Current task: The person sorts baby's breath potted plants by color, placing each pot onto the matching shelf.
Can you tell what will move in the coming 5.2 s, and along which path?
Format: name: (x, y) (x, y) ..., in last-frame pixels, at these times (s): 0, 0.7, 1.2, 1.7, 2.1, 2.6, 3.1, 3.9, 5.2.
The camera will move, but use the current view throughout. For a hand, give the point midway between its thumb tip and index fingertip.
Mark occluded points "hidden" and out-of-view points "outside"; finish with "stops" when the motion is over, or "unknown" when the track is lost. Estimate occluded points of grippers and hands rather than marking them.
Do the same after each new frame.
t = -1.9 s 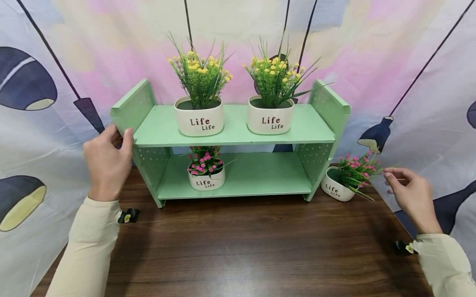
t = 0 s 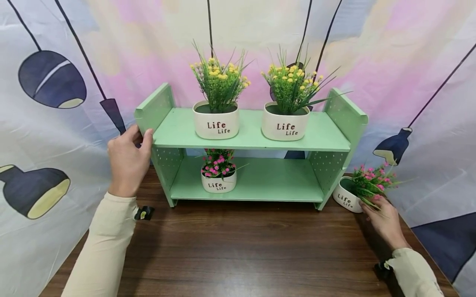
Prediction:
white pot of pink baby's breath: (356, 191) (355, 194) (360, 198) (353, 203) (339, 204) (310, 194) (288, 188) (279, 179) (276, 175)
right hand: (357, 203) (356, 206) (360, 210) (355, 216) (339, 214) (311, 204) (289, 197) (278, 186) (275, 180)

